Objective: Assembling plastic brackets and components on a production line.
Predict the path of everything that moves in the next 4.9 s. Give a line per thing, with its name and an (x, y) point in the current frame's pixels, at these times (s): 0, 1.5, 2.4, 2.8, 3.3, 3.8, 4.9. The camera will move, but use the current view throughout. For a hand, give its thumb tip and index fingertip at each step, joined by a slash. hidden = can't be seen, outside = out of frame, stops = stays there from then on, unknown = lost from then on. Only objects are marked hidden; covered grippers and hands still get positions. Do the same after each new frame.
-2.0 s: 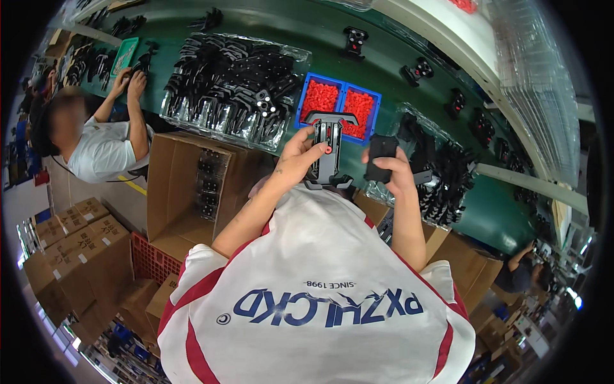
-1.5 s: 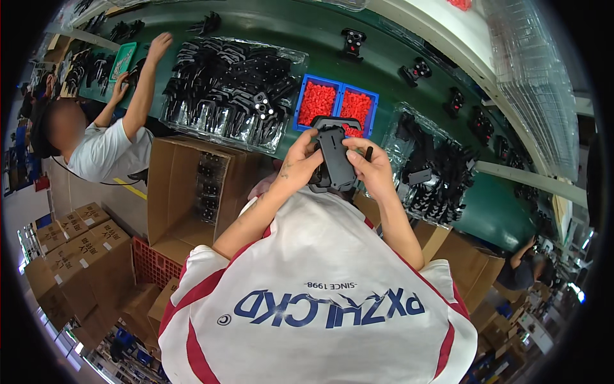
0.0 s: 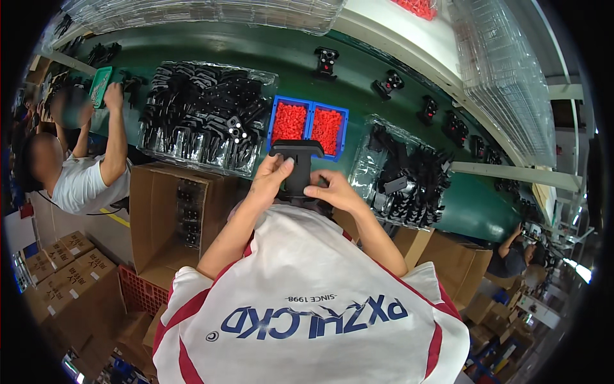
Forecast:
black bracket base with silver dots: (237, 130) (237, 130) (235, 124) (235, 137) (267, 154) (283, 165) (302, 175)
small red plastic button: hidden hidden hidden hidden (272, 139) hidden (302, 160)
black tweezers: hidden hidden hidden (300, 120) (301, 138) (310, 146) (374, 184)
left hand: (290, 166)/(292, 155) (265, 167)/(272, 162) (242, 132)/(235, 128) (220, 135)/(231, 135) (258, 144)/(271, 137) (273, 155)/(286, 147) (299, 165)/(308, 150)
right hand: (306, 190)/(308, 186) (300, 130)/(301, 125) (287, 132)/(288, 130) (287, 122)/(287, 121) (286, 140)/(283, 136) (293, 146)/(296, 142) (366, 182)/(362, 182)

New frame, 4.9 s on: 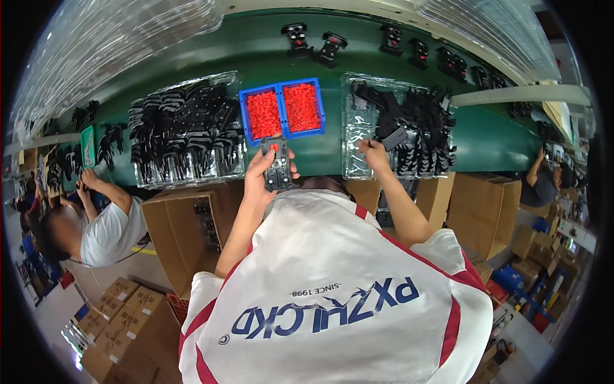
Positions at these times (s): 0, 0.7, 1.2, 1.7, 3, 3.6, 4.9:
black bracket base with silver dots: (276, 164) (248, 177) (236, 171) (229, 174) (180, 192) (217, 179) (231, 167)
small red plastic button: (274, 148) (246, 162) (236, 155) (235, 157) (180, 182) hidden hidden
small red plastic gear: hidden hidden hidden hidden hidden (228, 172) (238, 160)
black tweezers: (369, 144) hidden hidden hidden hidden (240, 132) (290, 148)
left hand: (272, 154)/(279, 135) (246, 172)/(249, 148) (235, 165)/(239, 141) (239, 173)/(238, 147) (181, 188)/(179, 171) (216, 162)/(231, 152) (231, 149)/(234, 138)
right hand: (360, 145)/(357, 146) (306, 120)/(301, 113) (286, 115)/(285, 109) (244, 176)/(238, 171) (238, 138)/(239, 134) (237, 129)/(229, 125) (316, 108)/(300, 151)

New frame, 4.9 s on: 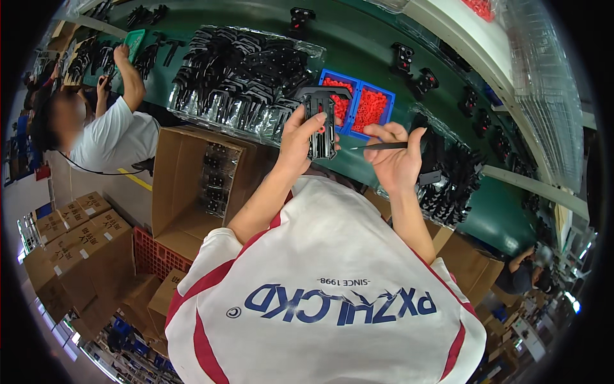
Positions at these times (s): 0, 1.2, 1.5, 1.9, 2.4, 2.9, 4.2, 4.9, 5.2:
black bracket base with silver dots: (320, 134) (314, 124) (312, 123) (310, 120) (304, 116) (307, 115) (325, 129) stops
small red plastic gear: (321, 131) (315, 121) (314, 120) (311, 116) hidden hidden (326, 123) (324, 124) (334, 129)
black slotted T-shaped clamp arm: (320, 102) (307, 92) (304, 91) (302, 87) (290, 87) (295, 86) (325, 95) stops
black tweezers: (384, 146) (355, 157) (353, 154) (352, 151) (326, 141) (350, 145) (337, 160) hidden hidden
left hand: (322, 117)/(326, 109) (310, 108)/(312, 99) (308, 107)/(309, 98) (306, 105)/(306, 96) (295, 101)/(294, 92) (298, 102)/(297, 93) (323, 112)/(332, 107) (325, 115)/(329, 105) (328, 119)/(330, 104)
right hand: (419, 126)/(395, 153) (345, 154)/(338, 150) (348, 151)/(340, 149) (346, 147)/(337, 144) (329, 154)/(325, 149) (337, 145)/(331, 143) (345, 167)/(335, 167) (357, 169)/(346, 161) (402, 150)/(396, 132)

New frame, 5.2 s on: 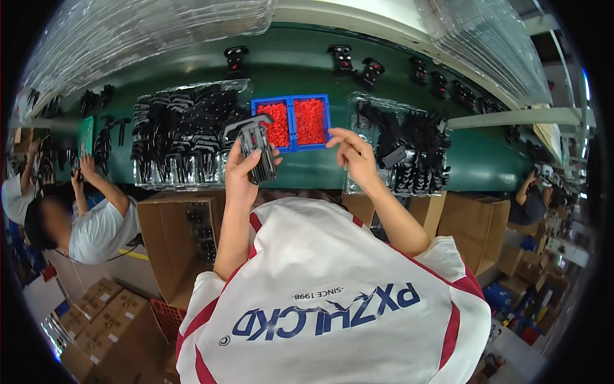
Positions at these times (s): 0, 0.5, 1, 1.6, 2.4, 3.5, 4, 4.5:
black bracket base with silver dots: (258, 158) (269, 159) (310, 165) (319, 156) (303, 156) (303, 153) (310, 160) (300, 164)
small red plastic gear: (269, 156) (289, 158) (309, 160) (317, 152) (302, 153) (305, 157) (311, 161) (300, 164)
black slotted T-shaped clamp arm: (249, 132) (260, 133) (303, 136) (306, 130) (292, 129) (297, 134) (305, 135) (292, 139)
black solid T-shaped clamp arm: hidden hidden hidden (362, 158) (319, 184) (314, 185) (319, 187) (309, 187)
left hand: (258, 151)/(257, 136) (268, 158)/(265, 138) (311, 176)/(307, 144) (317, 169)/(307, 139) (304, 172)/(294, 140) (309, 170)/(297, 139) (303, 154)/(302, 144) (292, 159)/(291, 149)
right hand: (343, 148)/(330, 133) (374, 156)/(369, 147) (412, 172)/(414, 169) (356, 184)/(356, 175) (331, 196)/(329, 186) (328, 193)/(325, 184) (330, 201)/(331, 189) (394, 154)/(400, 163)

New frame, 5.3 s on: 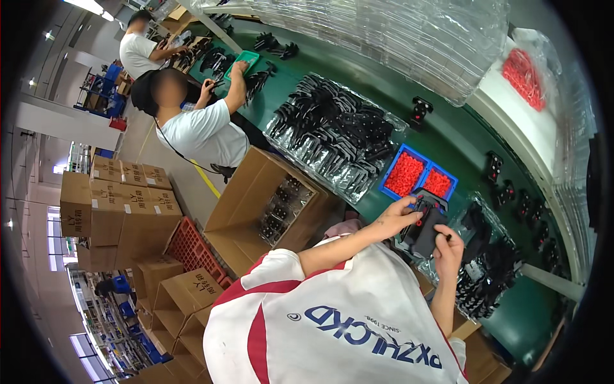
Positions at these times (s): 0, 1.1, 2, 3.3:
black bracket base with silver dots: (418, 219) (410, 217) (396, 211) hidden
black slotted T-shaped clamp arm: (428, 201) (420, 198) (405, 190) hidden
black solid T-shaped clamp arm: (406, 242) (400, 237) (386, 233) hidden
black cover plate: (429, 233) (409, 217) (395, 210) hidden
black tweezers: (447, 237) (430, 212) hidden hidden
left hand: (417, 216)/(419, 206) (405, 218)/(412, 199) (396, 190)/(404, 193) (341, 234)/(347, 234)
right hand: (441, 236)/(439, 226) (420, 211)/(422, 212) (394, 228)/(396, 229) (412, 229)/(414, 225)

